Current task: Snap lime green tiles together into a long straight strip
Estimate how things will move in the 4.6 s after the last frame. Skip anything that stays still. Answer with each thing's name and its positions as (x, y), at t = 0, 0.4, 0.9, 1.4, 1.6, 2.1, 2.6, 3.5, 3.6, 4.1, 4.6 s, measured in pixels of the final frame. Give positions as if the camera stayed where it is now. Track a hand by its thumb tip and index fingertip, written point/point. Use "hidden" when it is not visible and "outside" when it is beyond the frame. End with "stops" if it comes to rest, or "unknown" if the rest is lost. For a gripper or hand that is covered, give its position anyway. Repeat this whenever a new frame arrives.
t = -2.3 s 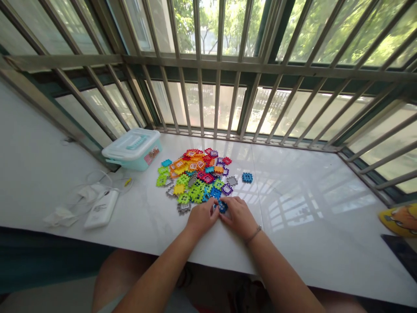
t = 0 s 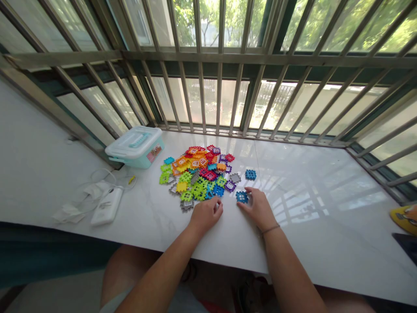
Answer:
blue window tile: (242, 197) (242, 197) (249, 188) (254, 172) (251, 173) stops
right hand: (240, 201)/(245, 189) (241, 202)/(244, 190) (247, 192)/(255, 182) (252, 176)/(259, 165) (250, 177)/(257, 166) (250, 178)/(256, 166) (249, 177)/(255, 167) (250, 180)/(258, 169) stops

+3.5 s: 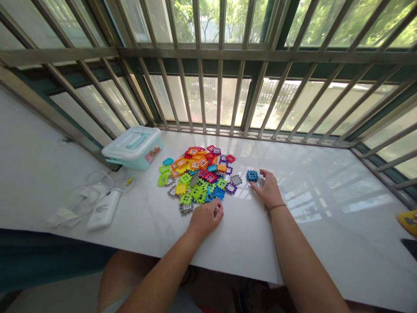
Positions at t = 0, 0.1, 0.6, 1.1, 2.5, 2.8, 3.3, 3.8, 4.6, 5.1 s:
right hand: (251, 182)/(259, 170) (253, 182)/(260, 171) (254, 183)/(259, 172) (254, 182)/(259, 171) (255, 182)/(258, 172) (255, 182)/(258, 172) (257, 182)/(255, 176) (257, 182)/(255, 178) (254, 181)/(256, 170) (254, 182)/(255, 170)

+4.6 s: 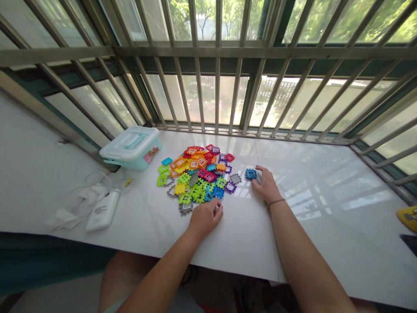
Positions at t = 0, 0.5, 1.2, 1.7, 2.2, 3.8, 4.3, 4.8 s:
left hand: (220, 208)/(220, 209) (220, 208)/(220, 210) (220, 208)/(220, 210) (220, 208)/(220, 209) (220, 208)/(220, 209) (223, 214)/(220, 219) stops
right hand: (254, 180)/(255, 169) (254, 180)/(254, 168) (254, 180)/(255, 168) (254, 179)/(255, 168) (255, 179)/(256, 168) (241, 287)/(221, 301) outside (235, 196)/(232, 194)

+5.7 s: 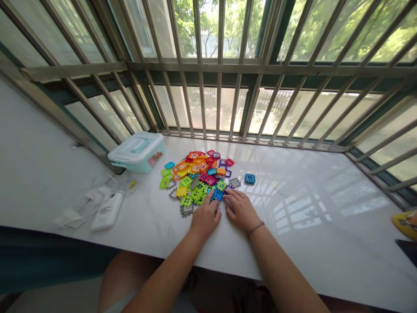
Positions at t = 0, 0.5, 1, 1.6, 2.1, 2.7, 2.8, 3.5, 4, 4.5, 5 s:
blue square tile: (218, 196) (219, 197) (229, 203) (232, 198) (232, 199) (226, 202) (225, 203) (226, 210) stops
purple frame tile: (230, 191) (230, 191) (230, 191) (230, 191) (230, 191) (230, 191) (230, 191) (232, 192) (232, 194) (231, 198) (231, 200)
left hand: (217, 209)/(219, 204) (218, 209)/(222, 200) (223, 216)/(229, 212) (216, 206)/(218, 202) (212, 206)/(214, 199) (213, 206)/(213, 195) (213, 205)/(212, 194) (212, 204)/(212, 196) (214, 205)/(215, 200) (216, 205)/(215, 197) (217, 205)/(214, 195)
right hand: (228, 207)/(223, 198) (229, 207)/(224, 197) (232, 205)/(228, 200) (237, 204)/(236, 202) (237, 203)/(233, 200) (229, 205)/(225, 202) (226, 208)/(224, 204) (231, 199)/(233, 192) (231, 199)/(233, 197) (235, 198)/(233, 198) (228, 201)/(228, 193)

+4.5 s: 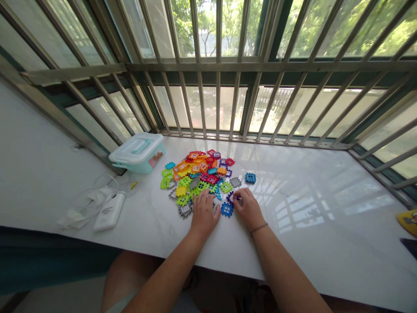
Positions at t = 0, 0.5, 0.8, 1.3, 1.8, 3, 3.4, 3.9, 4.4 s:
purple frame tile: (231, 197) (232, 200) (231, 201) hidden hidden (242, 205) (231, 198) (220, 192) (220, 192)
lime green tile: (226, 187) (226, 187) (226, 187) (224, 188) (226, 193) (242, 192) (245, 192) (244, 193) (243, 208)
lime green tile: (212, 189) (213, 193) (215, 197) (216, 200) (218, 202) (238, 225) (231, 212) (227, 209) (233, 212)
left hand: (217, 205)/(216, 197) (217, 205)/(215, 195) (218, 205)/(216, 200) (216, 205)/(217, 200) (214, 206)/(220, 205) (234, 224)/(239, 224) (226, 212)/(231, 209) (224, 211)/(230, 209) (225, 214)/(230, 214)
right hand: (235, 198)/(234, 197) (229, 201)/(228, 193) (226, 202)/(226, 195) (226, 205)/(224, 197) (225, 206)/(222, 201) (244, 189)/(245, 188) (248, 188)/(249, 186) (247, 188)/(248, 183) (252, 201)/(251, 200)

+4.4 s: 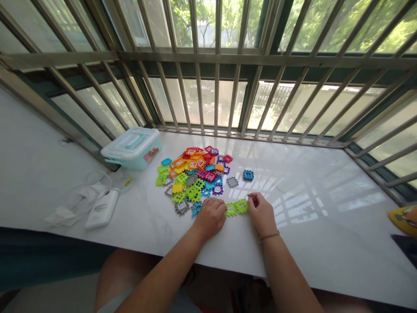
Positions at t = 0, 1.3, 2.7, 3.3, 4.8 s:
lime green tile: (241, 206) (239, 207) (236, 214) (235, 214) (236, 220)
lime green tile: (230, 210) (226, 209) (224, 214) (224, 214) (223, 220)
left hand: (222, 212)/(227, 212) (224, 205)/(223, 202) (220, 225)/(224, 225) (220, 223)/(223, 225) (224, 226)/(224, 215)
right hand: (249, 199)/(248, 198) (244, 204)/(242, 203) (241, 219)/(242, 217) (240, 222)/(243, 220) (234, 228)/(235, 215)

